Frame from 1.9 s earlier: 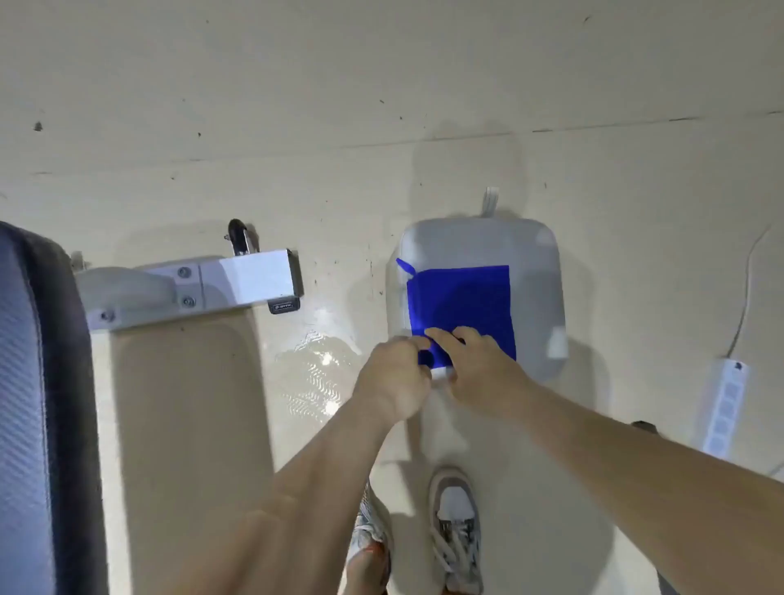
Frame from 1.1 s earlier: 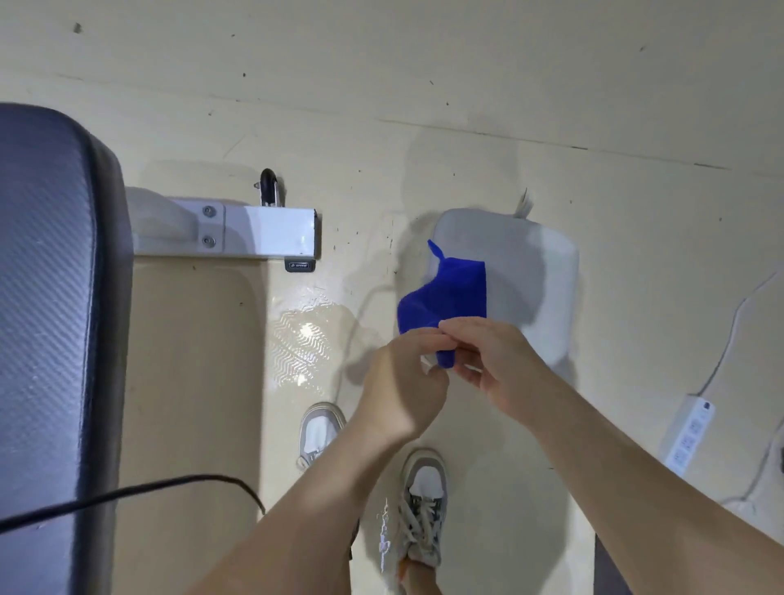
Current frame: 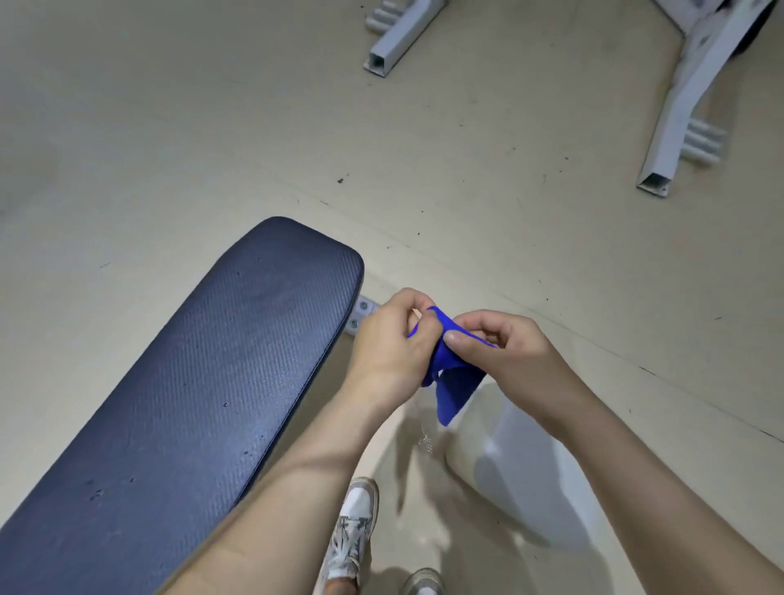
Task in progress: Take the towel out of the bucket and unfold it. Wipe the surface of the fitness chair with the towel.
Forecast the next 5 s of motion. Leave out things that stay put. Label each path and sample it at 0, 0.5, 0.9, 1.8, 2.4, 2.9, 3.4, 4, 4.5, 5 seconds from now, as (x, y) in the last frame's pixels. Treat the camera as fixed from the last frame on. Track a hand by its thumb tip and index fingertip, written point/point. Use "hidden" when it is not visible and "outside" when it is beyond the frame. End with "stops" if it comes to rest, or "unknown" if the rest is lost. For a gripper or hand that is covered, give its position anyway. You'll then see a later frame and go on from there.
blue towel: (452, 364) (359, 342) (263, 277) (265, 257) (289, 269) (307, 254) (227, 339) (296, 263) (231, 346) (258, 306)
left hand: (431, 311)/(438, 319) (369, 250)/(371, 308) (191, 209)/(216, 218) (321, 282)/(309, 282) (279, 249)/(255, 225) (299, 228)/(282, 207) (211, 329)/(189, 308) (286, 243)/(264, 226) (206, 327)/(187, 305) (239, 300)/(216, 279)
right hand: (451, 335)/(440, 343) (401, 315)/(409, 331) (318, 246)/(318, 258) (364, 282)/(350, 280) (303, 296)/(304, 269) (318, 271)/(325, 241) (237, 384)/(237, 341) (305, 280)/(310, 249) (236, 371)/(233, 335) (287, 322)/(273, 300)

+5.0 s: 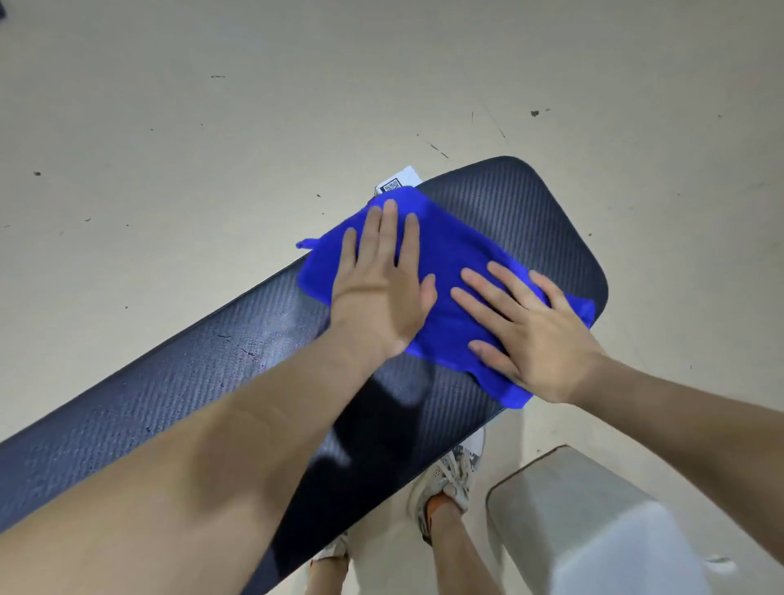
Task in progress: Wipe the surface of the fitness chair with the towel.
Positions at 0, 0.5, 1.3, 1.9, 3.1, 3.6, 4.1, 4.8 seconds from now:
blue towel: (443, 292) (374, 338) (346, 370) (405, 343) (408, 289) (469, 336) (443, 255) (465, 273)
left hand: (427, 274)/(403, 219) (356, 324)/(347, 268) (318, 343)/(291, 282) (384, 382)/(369, 357) (400, 323)/(363, 278) (457, 365)/(422, 315) (434, 257)/(388, 217) (463, 279)/(422, 230)
right hand: (475, 340)/(462, 290) (371, 406)/(389, 346) (372, 424)/(363, 368) (476, 301)/(497, 293) (420, 263)/(451, 210) (493, 325)/(515, 273) (458, 217)/(480, 162) (473, 233)/(492, 180)

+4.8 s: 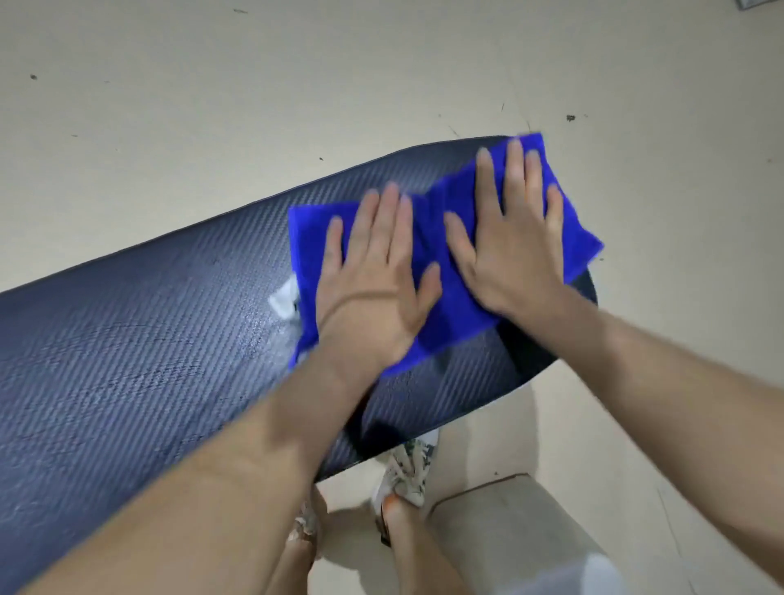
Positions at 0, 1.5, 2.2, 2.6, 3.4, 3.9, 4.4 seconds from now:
blue towel: (436, 260) (277, 263) (124, 408) (419, 254) (229, 363) (394, 315) (87, 411)
left hand: (429, 265)/(396, 200) (239, 256)/(201, 202) (96, 384)/(65, 319) (401, 234)/(391, 164) (214, 350)/(203, 281) (374, 307)/(361, 239) (69, 383)/(79, 310)
right hand: (453, 216)/(490, 162) (294, 218)/(333, 162) (161, 402)/(208, 337) (471, 273)/(533, 228) (259, 409)/(281, 350) (437, 350)/(459, 297) (97, 462)/(153, 402)

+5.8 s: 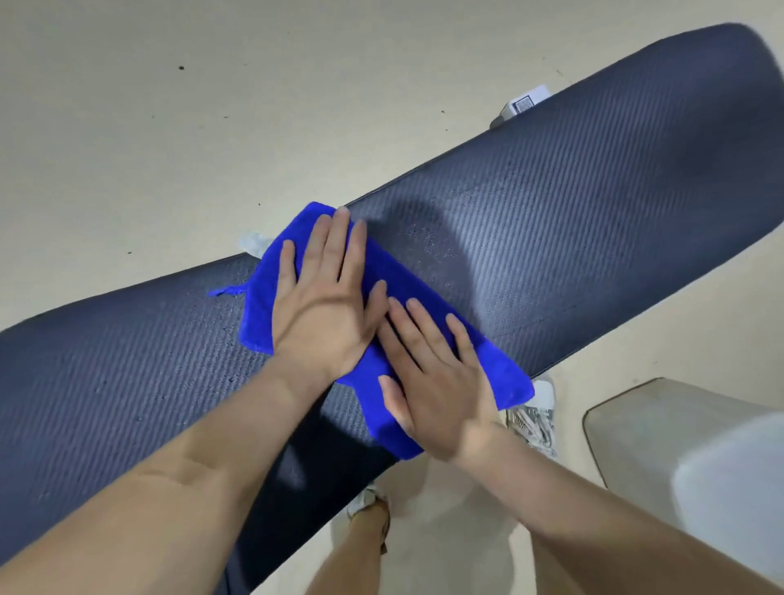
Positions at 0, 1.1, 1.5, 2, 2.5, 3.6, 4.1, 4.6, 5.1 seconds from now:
blue towel: (377, 331) (424, 299) (433, 302) (210, 411) (304, 347) (230, 352) (260, 449) (237, 351) (200, 426)
left hand: (376, 285)/(352, 228) (397, 236)/(364, 182) (446, 272)/(435, 211) (187, 358)/(171, 296) (299, 285)/(278, 223) (187, 301)/(176, 251) (224, 451)/(210, 396) (187, 328)/(165, 275) (158, 413)/(121, 362)
right hand: (389, 373)/(389, 318) (442, 320)/(431, 265) (446, 353)/(467, 301) (209, 456)/(216, 388) (309, 371)/(336, 314) (229, 366)/(237, 301) (293, 473)/(273, 417) (248, 365)/(248, 306) (234, 453)/(226, 388)

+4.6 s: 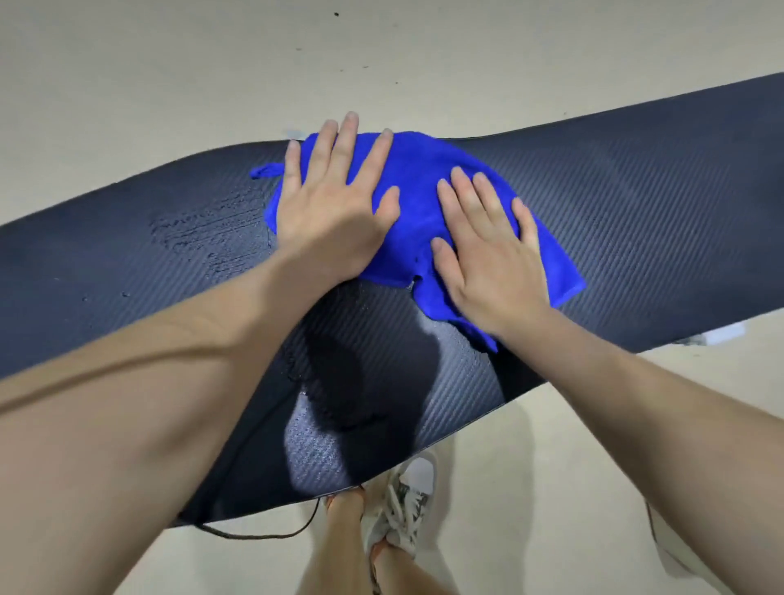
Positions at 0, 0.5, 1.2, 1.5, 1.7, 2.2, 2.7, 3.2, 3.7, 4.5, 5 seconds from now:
blue towel: (421, 231) (371, 293) (198, 328) (287, 288) (317, 271) (42, 338) (118, 323) (283, 358) (31, 427) (13, 449) outside
left hand: (386, 193)/(378, 139) (341, 265)/(312, 211) (177, 285)/(150, 217) (264, 250)/(235, 188) (306, 239)/(290, 177) outside (79, 292)/(47, 234) (267, 349)/(278, 282) outside outside outside
right hand: (440, 242)/(448, 188) (402, 325)/(403, 264) (194, 366)/(218, 300) (294, 320)/(317, 256) (323, 289)/(366, 239) (41, 352)/(66, 282) (138, 347)/(154, 282) (295, 407)/(342, 360) (41, 495)/(71, 418) outside (7, 512)/outside

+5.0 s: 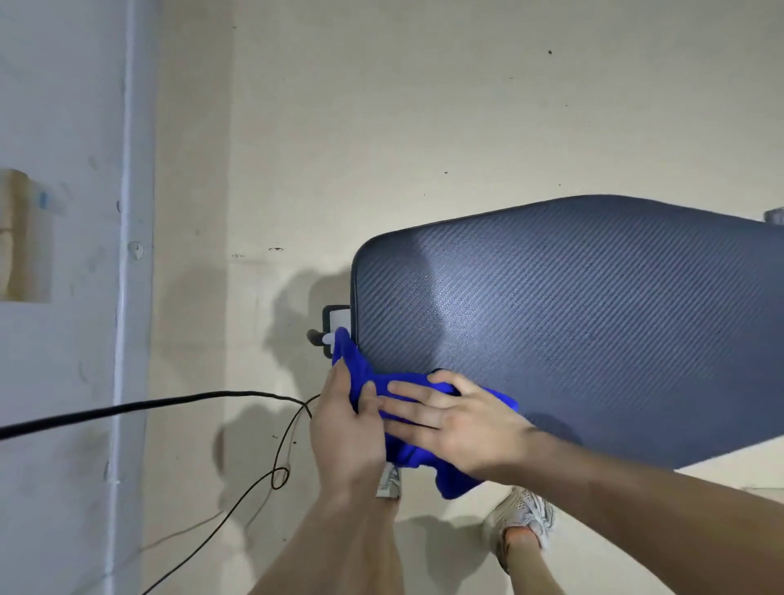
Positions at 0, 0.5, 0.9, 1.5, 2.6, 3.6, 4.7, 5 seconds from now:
blue towel: (412, 415) (412, 355) (417, 299) (522, 265) (542, 245) (674, 245) outside outside
left hand: (364, 382)/(364, 351) (364, 257)/(368, 252) (373, 182)/(367, 190) (550, 169)/(521, 209) (505, 200)/(503, 182) (695, 197)/(661, 220) outside outside
right hand: (426, 434)/(387, 414) (380, 365)/(373, 317) (387, 289)/(384, 237) (572, 228)/(554, 239) (522, 239)/(521, 244) (687, 235)/(686, 236) outside outside

